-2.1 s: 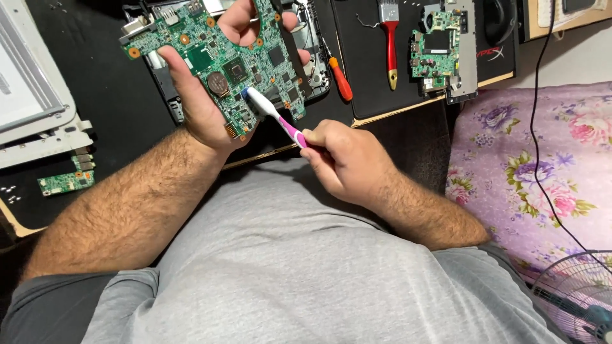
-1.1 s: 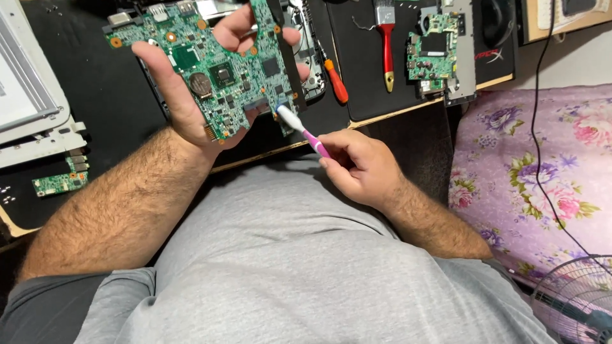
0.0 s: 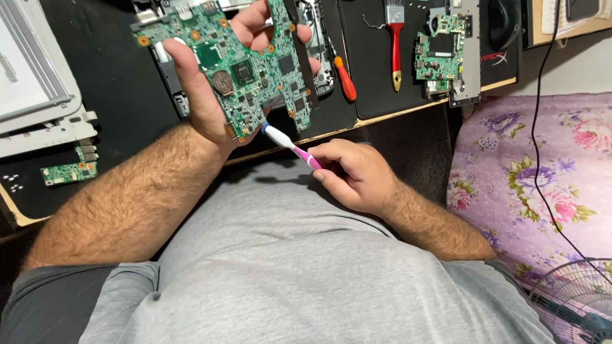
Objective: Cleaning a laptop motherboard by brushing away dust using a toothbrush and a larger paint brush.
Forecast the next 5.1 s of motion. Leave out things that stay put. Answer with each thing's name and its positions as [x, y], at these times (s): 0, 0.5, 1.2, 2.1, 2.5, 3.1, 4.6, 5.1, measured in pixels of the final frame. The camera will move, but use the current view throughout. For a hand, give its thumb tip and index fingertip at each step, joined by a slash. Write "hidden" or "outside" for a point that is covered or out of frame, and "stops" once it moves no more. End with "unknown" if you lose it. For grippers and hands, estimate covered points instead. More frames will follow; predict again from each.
green laptop motherboard with round cutout: [241, 71] [234, 64] [218, 63] [211, 62] [238, 58] [241, 64] [276, 53] [273, 79]
pink and white toothbrush: [310, 160] [290, 150] [284, 140] [293, 128] [385, 68] [363, 62] stops
red-handled paint brush: [395, 34] [395, 34] [395, 34] [395, 34] [395, 34] [399, 29] [399, 78] [339, 126]
left hand: [169, 49]/[281, 4] [163, 50]/outside [150, 74]/outside [140, 68]/outside [161, 42]/outside [182, 34]/[287, 9] [227, 17]/[335, 5] [237, 42]/[331, 37]
right hand: [317, 169]/[309, 154] [300, 168]/[288, 150] [289, 156]/[280, 136] [299, 145]/[293, 132] [381, 86]/[387, 62] [383, 65]/[388, 35] [380, 125]/[371, 102] [347, 162]/[335, 145]

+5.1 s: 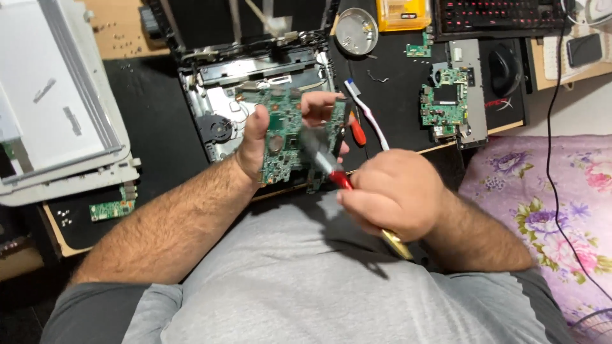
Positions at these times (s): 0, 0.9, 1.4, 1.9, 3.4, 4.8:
red-handled paint brush: [346, 184] [386, 189] [346, 230] [368, 179] [343, 200] [311, 182]
left hand: [262, 111]/[340, 100] [253, 121]/[336, 99] [252, 113]/[331, 93] [251, 117]/[331, 94] [263, 118]/[331, 100] [249, 122]/[324, 87]
right hand: [356, 207]/[345, 192] [397, 193]/[378, 189] [356, 236]/[349, 234] [383, 203]/[373, 197] [341, 219]/[331, 207] [354, 189]/[346, 185]

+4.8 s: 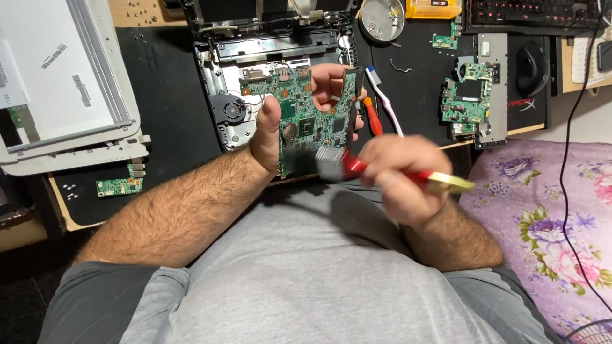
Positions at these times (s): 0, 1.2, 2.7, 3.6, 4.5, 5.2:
green laptop motherboard with round cutout: [306, 120] [311, 128] [325, 201] [323, 161] [295, 122] [275, 67]
red-handled paint brush: [368, 168] [371, 147] [432, 220] [373, 168] [364, 66] [355, 38]
left hand: [272, 103]/[351, 72] [295, 107]/[359, 85] [306, 227]/[372, 178] [347, 210]/[294, 103] [238, 119]/[315, 66] [199, 57]/[303, 45]
right hand: [376, 182]/[367, 177] [374, 171]/[363, 160] [466, 212]/[452, 206] [319, 225]/[346, 199] [322, 103]/[328, 79] [365, 81]/[357, 47]

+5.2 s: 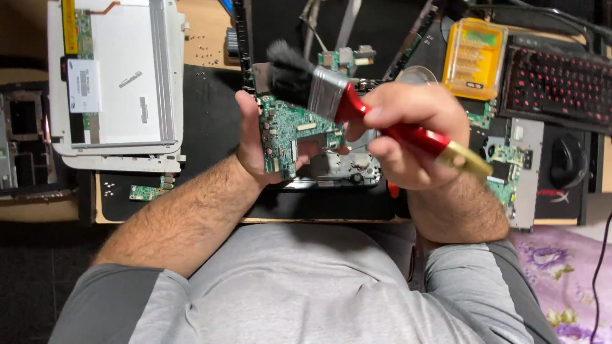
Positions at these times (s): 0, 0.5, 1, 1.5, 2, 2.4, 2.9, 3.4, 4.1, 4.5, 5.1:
red-handled paint brush: [371, 114] [350, 142] [336, 192] [356, 146] [327, 199] [333, 199] [350, 169] [343, 177] [345, 188] [355, 139] [360, 149]
left hand: [239, 100]/[331, 104] [261, 102]/[347, 94] [264, 105]/[346, 101] [260, 105]/[343, 96] [257, 104]/[340, 95] [257, 100]/[340, 91] [255, 101]/[340, 91] [259, 100]/[340, 92] [263, 105]/[340, 93] [254, 101]/[339, 92] [250, 97]/[336, 89]
right hand: [374, 152]/[373, 121] [341, 182]/[336, 162] [329, 213]/[335, 204] [343, 194]/[338, 157] [318, 217]/[315, 200] [334, 211]/[334, 205] [342, 187]/[335, 176] [332, 188]/[348, 192] [346, 206]/[350, 202] [343, 170]/[353, 178] [347, 175]/[353, 178]

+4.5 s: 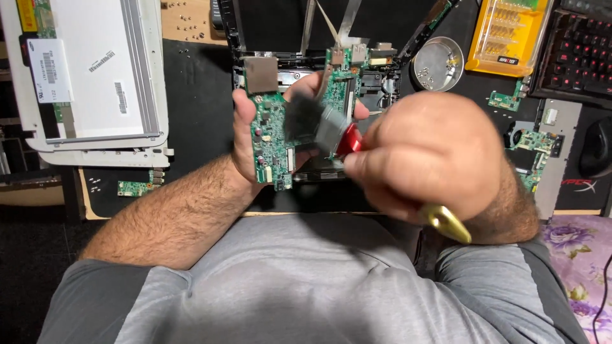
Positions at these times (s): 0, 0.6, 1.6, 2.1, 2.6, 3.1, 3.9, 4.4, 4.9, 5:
green laptop motherboard with round cutout: [302, 121] [295, 118] [299, 119] [304, 120] [299, 113] [293, 110] [303, 119] [313, 130] [303, 127] [302, 125]
red-handled paint brush: [361, 153] [367, 166] [366, 166] [339, 208] [354, 183] [351, 225] [352, 160] [348, 197] [387, 154] [409, 128]
left hand: [241, 98]/[345, 78] [235, 95]/[342, 75] [248, 107]/[331, 75] [247, 104]/[335, 80] [237, 96]/[332, 75] [228, 90]/[327, 68] [247, 103]/[336, 87] [260, 113]/[349, 99] [250, 114]/[346, 96] [238, 110]/[341, 85]
right hand: [345, 193]/[357, 198] [350, 199]/[357, 199] [352, 200]/[350, 195] [338, 229]/[342, 221] [345, 209]/[345, 198] [350, 249]/[354, 235] [354, 199]/[343, 199] [352, 217]/[357, 215] [383, 186]/[373, 178] [376, 145]/[386, 159]

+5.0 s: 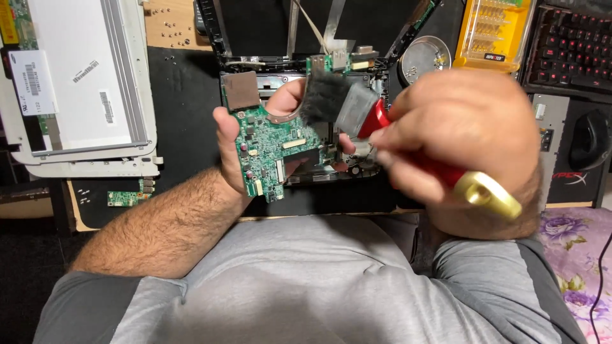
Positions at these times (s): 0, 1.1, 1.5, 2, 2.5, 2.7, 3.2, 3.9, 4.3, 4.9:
red-handled paint brush: [394, 131] [396, 139] [372, 180] [400, 162] [378, 180] [402, 155] [388, 187] [421, 197] [440, 162] [407, 176]
left hand: [222, 117]/[327, 87] [225, 118]/[329, 89] [234, 118]/[331, 95] [229, 126]/[335, 102] [228, 118]/[333, 92] [221, 120]/[336, 96] [218, 110]/[340, 101] [206, 106]/[305, 104] [203, 103]/[326, 88] [213, 97]/[329, 85]
right hand: [362, 149]/[373, 162] [382, 149]/[390, 162] [373, 199]/[386, 205] [394, 199]/[382, 187] [375, 206]/[392, 200] [394, 194]/[380, 179] [398, 223]/[376, 200] [435, 223]/[412, 209] [450, 195]/[426, 166] [414, 204]/[398, 189]

